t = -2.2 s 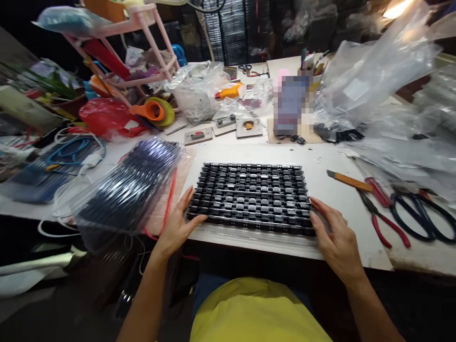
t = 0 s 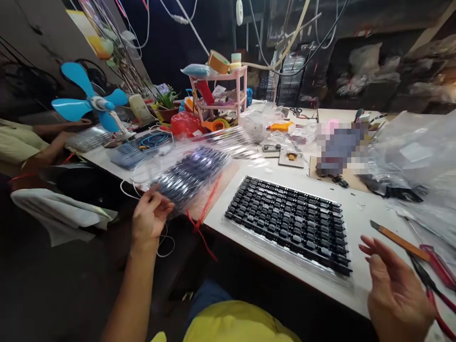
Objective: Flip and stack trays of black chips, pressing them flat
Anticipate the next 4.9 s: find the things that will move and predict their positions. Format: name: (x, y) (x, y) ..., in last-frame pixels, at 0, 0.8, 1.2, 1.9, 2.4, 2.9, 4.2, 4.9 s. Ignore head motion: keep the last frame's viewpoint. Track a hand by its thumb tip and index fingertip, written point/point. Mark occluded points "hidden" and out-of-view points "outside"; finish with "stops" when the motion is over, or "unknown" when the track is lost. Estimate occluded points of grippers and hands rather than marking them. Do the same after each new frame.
tray of black chips: (286, 222) (286, 222) (278, 216) (282, 264) (283, 220) (280, 230) (279, 229) (283, 235)
clear plastic tray lid: (196, 166) (287, 218) (279, 214) (286, 262) (284, 221) (282, 227) (281, 226) (283, 229)
left hand: (167, 194)/(164, 186) (240, 193)/(243, 185) (245, 198)/(244, 186) (214, 234)/(231, 219) (234, 182)/(231, 193) (239, 199)/(256, 192) (237, 205)/(244, 195) (233, 205)/(238, 197)
right hand: (371, 255)/(375, 237) (353, 234)/(352, 221) (340, 232)/(329, 212) (387, 327)/(359, 282) (365, 221)/(357, 234) (339, 232)/(321, 216) (309, 260)/(311, 230) (344, 238)/(349, 228)

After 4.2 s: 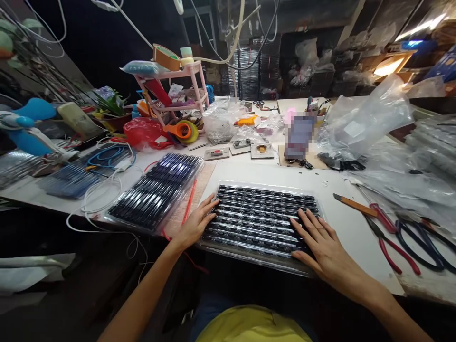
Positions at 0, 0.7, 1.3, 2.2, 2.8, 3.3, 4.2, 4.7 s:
tray of black chips: (262, 223) (266, 227) (274, 225) (271, 223) (271, 223) (271, 223) (271, 220) (263, 218)
clear plastic tray lid: (262, 221) (265, 223) (287, 227) (355, 133) (366, 134) (331, 154) (270, 218) (263, 216)
left hand: (216, 211)/(221, 198) (212, 213)/(215, 202) (215, 215)/(218, 204) (233, 199)/(238, 189) (281, 178)/(273, 171) (240, 186)/(236, 180) (241, 207)/(235, 188) (252, 218)/(250, 194)
right hand: (292, 246)/(289, 217) (317, 217)/(319, 206) (344, 211)/(352, 193) (381, 207)/(383, 184) (364, 204)/(377, 202) (410, 206)/(411, 207) (308, 230)/(309, 200) (283, 219)/(285, 196)

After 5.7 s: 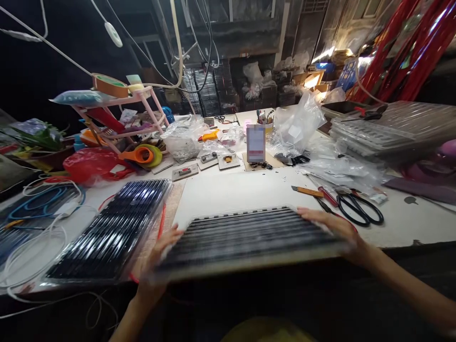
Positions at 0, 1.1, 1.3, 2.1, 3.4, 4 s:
tray of black chips: (246, 242) (237, 222) (235, 224) (232, 224) (394, 332) (435, 321)
clear plastic tray lid: (246, 242) (237, 222) (235, 224) (231, 224) (393, 331) (434, 320)
left hand: (173, 248)/(181, 237) (222, 218)/(217, 200) (201, 219)/(199, 206) (201, 221)/(197, 207) (357, 326)/(323, 285) (388, 296)/(370, 293)
right hand: (316, 224)/(300, 216) (239, 222)/(236, 201) (258, 222)/(257, 203) (238, 243)/(232, 220) outside outside

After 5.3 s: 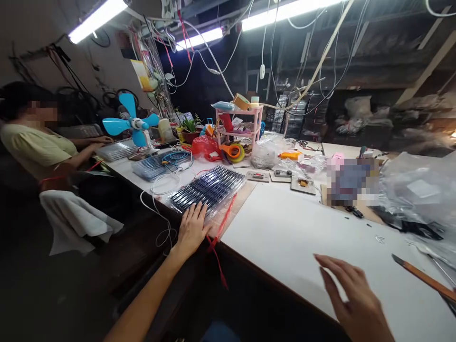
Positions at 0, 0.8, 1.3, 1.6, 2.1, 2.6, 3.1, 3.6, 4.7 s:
tray of black chips: (208, 190) (202, 213) (291, 250) (309, 253) (318, 247) (313, 249) (317, 251) (309, 242) (305, 245)
clear plastic tray lid: (208, 188) (202, 213) (287, 250) (299, 253) (231, 180) (207, 191) stops
left hand: (211, 219)/(208, 205) (166, 221)/(168, 215) unknown
right hand: (327, 280)/(318, 263) (244, 200)/(245, 201) (365, 289)/(364, 282) (379, 298)/(379, 277) (409, 288)/(400, 259) (297, 276)/(301, 250) (278, 266)/(282, 242) (346, 277)/(347, 258) (285, 230)/(288, 213)

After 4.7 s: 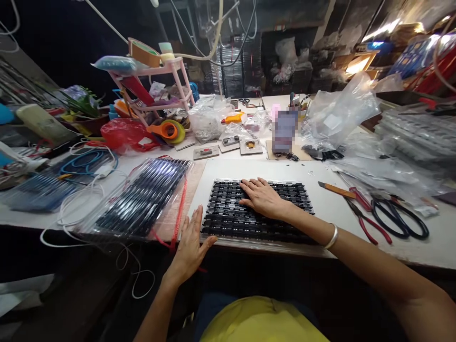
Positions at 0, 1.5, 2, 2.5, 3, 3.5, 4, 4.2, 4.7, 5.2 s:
tray of black chips: (256, 210) (259, 224) (263, 238) (258, 224) (255, 221) (252, 221) (253, 216) (253, 218) (254, 217) (257, 217)
left hand: (213, 234)/(201, 207) (200, 238)/(198, 220) (188, 237)/(193, 228) (194, 214)/(206, 216) (196, 210)/(207, 201) (190, 216)/(193, 204) unknown
right hand: (239, 202)/(239, 184) (329, 243)/(324, 231) unknown

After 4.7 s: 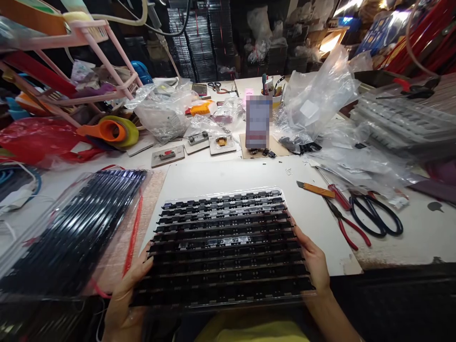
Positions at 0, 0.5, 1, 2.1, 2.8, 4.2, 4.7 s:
tray of black chips: (224, 247) (228, 248) (233, 254) (223, 243) (233, 236) (237, 237) (236, 233)
left hand: (152, 260)/(151, 238) (159, 259)/(157, 231) (157, 258)/(159, 231) (155, 256)/(153, 230) (163, 256)/(164, 230) (164, 258)/(167, 229) (165, 255)/(167, 236)
right hand: (295, 225)/(288, 211) (291, 229)/(286, 225) (297, 231)/(290, 224) (294, 227)/(283, 223) (309, 230)/(293, 223) (308, 232)/(297, 220) (303, 233)/(291, 221)

